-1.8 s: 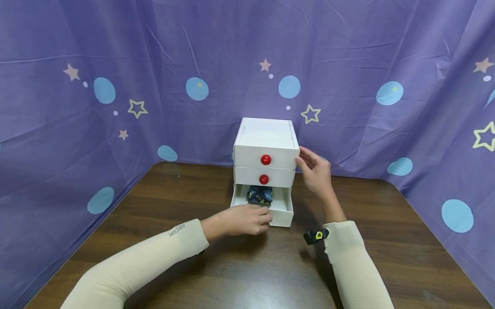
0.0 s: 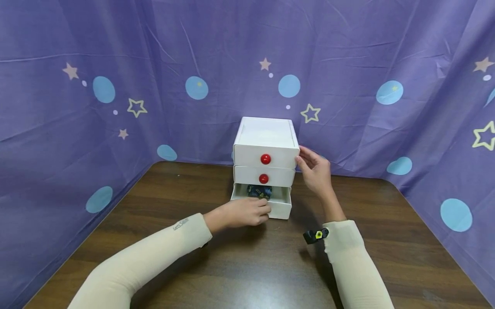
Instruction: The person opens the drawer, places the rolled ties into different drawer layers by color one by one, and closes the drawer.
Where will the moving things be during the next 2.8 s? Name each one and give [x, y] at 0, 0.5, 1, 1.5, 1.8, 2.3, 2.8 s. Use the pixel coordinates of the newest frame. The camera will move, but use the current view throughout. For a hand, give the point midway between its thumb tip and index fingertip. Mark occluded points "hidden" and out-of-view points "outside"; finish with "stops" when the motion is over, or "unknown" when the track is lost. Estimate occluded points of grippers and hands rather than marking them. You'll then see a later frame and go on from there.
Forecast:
left hand: [257, 216] [258, 211] [258, 207] [257, 204] stops

